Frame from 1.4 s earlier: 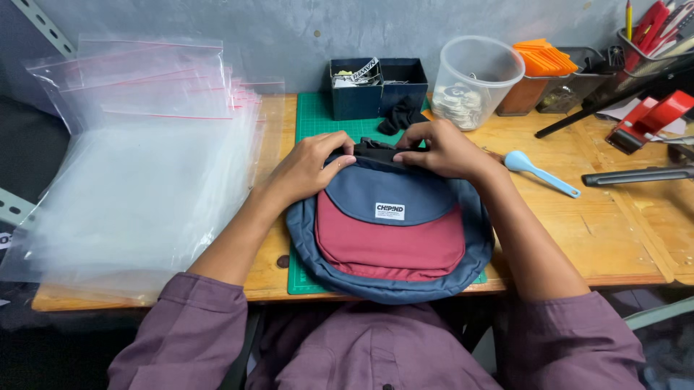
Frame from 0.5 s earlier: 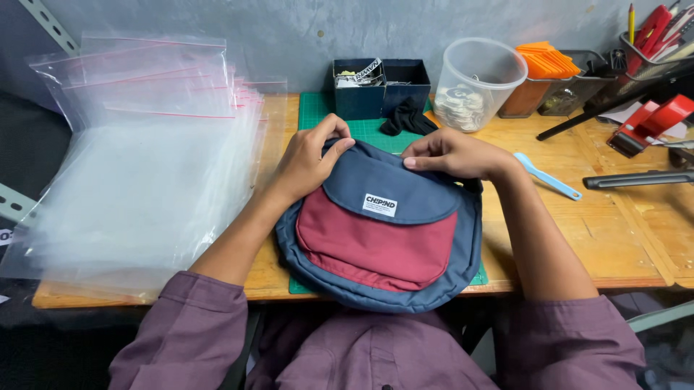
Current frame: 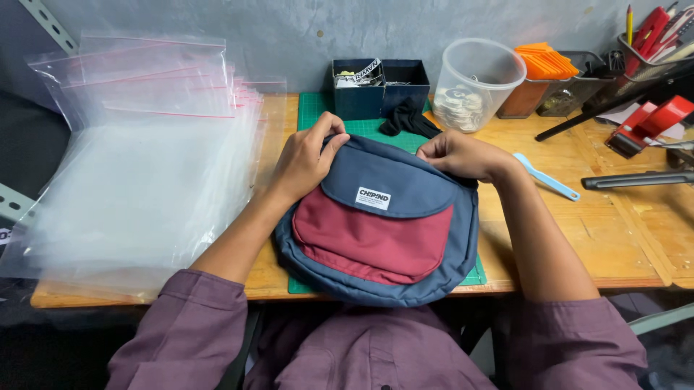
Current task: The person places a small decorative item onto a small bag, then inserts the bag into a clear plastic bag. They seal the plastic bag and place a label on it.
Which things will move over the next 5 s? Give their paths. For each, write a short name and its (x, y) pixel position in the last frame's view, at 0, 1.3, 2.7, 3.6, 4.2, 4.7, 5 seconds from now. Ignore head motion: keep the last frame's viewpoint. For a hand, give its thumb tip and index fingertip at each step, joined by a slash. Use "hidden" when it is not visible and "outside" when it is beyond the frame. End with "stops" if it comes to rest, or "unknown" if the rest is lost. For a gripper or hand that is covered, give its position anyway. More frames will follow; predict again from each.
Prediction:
navy and maroon small bag: (375, 220) (380, 205) (376, 212) stops
left hand: (347, 135)/(343, 134) (334, 121)/(329, 136) (373, 179)/(376, 159) (372, 180)/(368, 147) (388, 215)/(358, 149) (394, 213)/(394, 171) (410, 209)/(402, 171)
right hand: (411, 165)/(420, 179) (428, 152)/(426, 143) (376, 175)/(372, 155) (374, 167)/(375, 142) (383, 196)/(382, 161) (438, 159)/(446, 148) (451, 152)/(453, 159)

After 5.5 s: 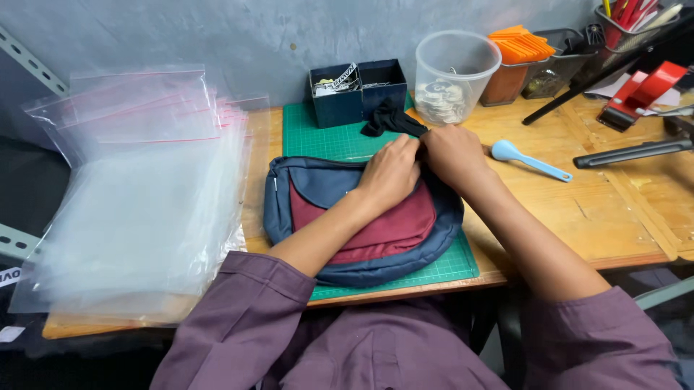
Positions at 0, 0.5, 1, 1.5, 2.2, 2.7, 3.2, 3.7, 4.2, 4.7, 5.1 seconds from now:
left hand: (414, 165)/(415, 155) (419, 165)/(420, 153) (413, 156)/(412, 158) (417, 154)/(414, 154) (418, 159)/(423, 152) (421, 158)/(427, 151) (417, 153)/(418, 149) (417, 150)/(413, 149) (422, 146)/(422, 151) (420, 145)/(421, 151) (414, 153)/(409, 153)
right hand: (430, 148)/(432, 151) (433, 152)/(430, 153) (430, 158)/(429, 161) (431, 155)/(430, 152) (433, 156)/(440, 136) (432, 153)/(431, 146) (427, 153)/(421, 139) (429, 157)/(421, 122) (432, 149)/(432, 135) (434, 151)/(435, 136) (425, 155)/(425, 144)

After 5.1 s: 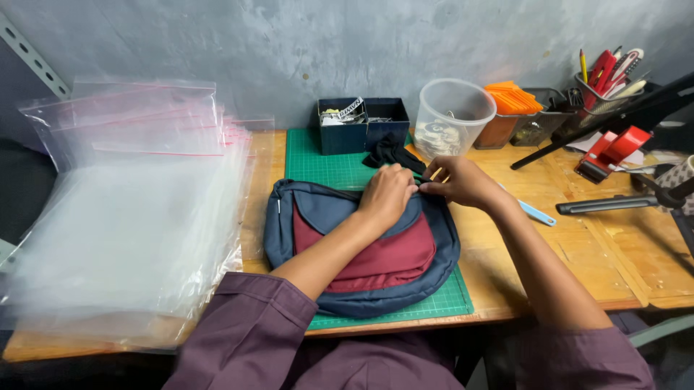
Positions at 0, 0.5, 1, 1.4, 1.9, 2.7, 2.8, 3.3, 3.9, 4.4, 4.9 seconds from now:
thin metal chain loop: hidden hidden hidden (371, 89) (415, 161) (426, 175) (426, 175) (427, 175) (427, 181) stops
right hand: (424, 190)/(424, 179) (376, 113)/(374, 111) (377, 106)/(375, 107) (385, 90)/(384, 87) (430, 170)/(434, 164) (437, 167)/(436, 157) (440, 165)/(438, 154) (428, 178)/(428, 165) (432, 178)/(428, 157) (435, 175)/(437, 151) (436, 176)/(437, 154)

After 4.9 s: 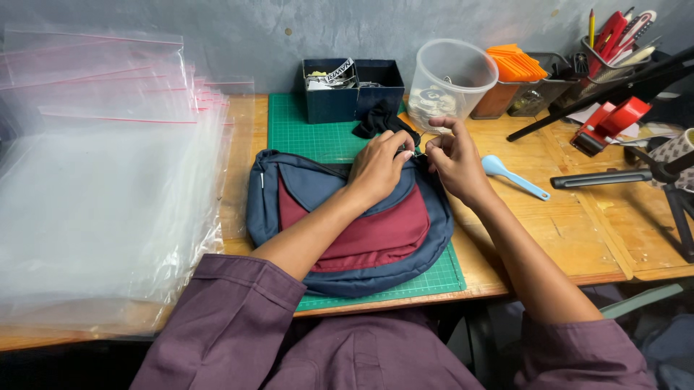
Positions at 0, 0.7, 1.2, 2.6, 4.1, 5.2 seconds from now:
left hand: (409, 154)/(412, 152) (410, 154)/(410, 152) (410, 153)/(410, 150) (411, 155)/(415, 142) (427, 139)/(425, 128) (419, 136)/(423, 132)
right hand: (431, 148)/(432, 124) (426, 150)/(419, 144) (421, 156)/(420, 150) (418, 155)/(418, 149) (422, 142)/(421, 135) (408, 156)/(411, 156)

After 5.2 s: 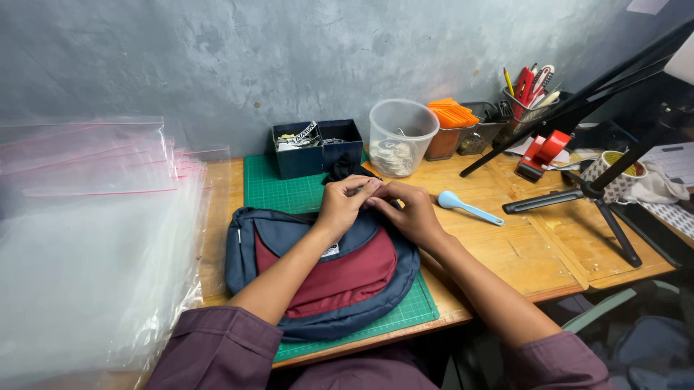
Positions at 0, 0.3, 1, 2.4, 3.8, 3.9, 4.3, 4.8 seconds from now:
thin metal chain loop: (374, 191) (375, 195) (382, 200) (375, 194) (389, 190) (388, 190) (387, 191) (375, 188)
brown and white bear charm: hidden hidden hidden (406, 177) (402, 193) (401, 193) (398, 192) (391, 195)
left hand: (378, 182)/(381, 178) (374, 180)/(379, 177) (382, 189)/(386, 188) (377, 182)/(381, 179) (383, 190)/(390, 187) (384, 190)/(391, 188) (380, 191)/(385, 187) (366, 172)/(371, 168)
right hand: (369, 200)/(371, 200) (398, 127)/(399, 128) (394, 132)/(405, 115) (413, 188)/(412, 173) (410, 188)/(410, 197) (410, 188)/(411, 199) (400, 191)/(414, 166) (388, 183)/(390, 181)

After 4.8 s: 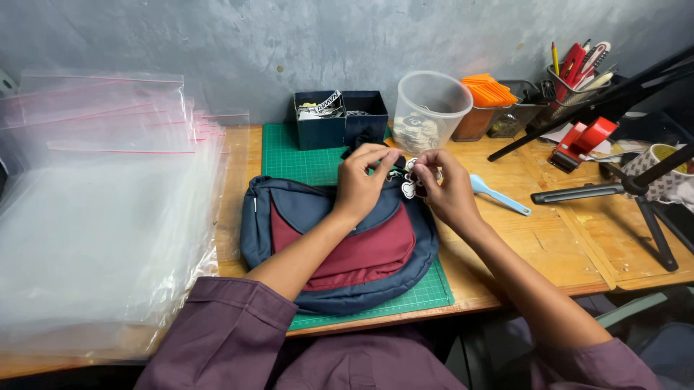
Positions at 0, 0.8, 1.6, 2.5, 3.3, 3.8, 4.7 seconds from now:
brown and white bear charm: (419, 178) (422, 185) hidden (410, 194) (411, 187) (408, 196) (410, 195)
left hand: (396, 152)/(401, 147) (406, 164)/(410, 155) (410, 170)/(412, 160) (407, 163)/(411, 167) (407, 166)/(410, 175) (402, 162)/(405, 178) (407, 168)/(402, 147)
right hand: (417, 165)/(420, 163) (407, 161)/(409, 158) (408, 156)/(409, 155) (423, 155)/(423, 155) (409, 163)/(408, 162) (411, 164)/(416, 168) (406, 159)/(406, 160)

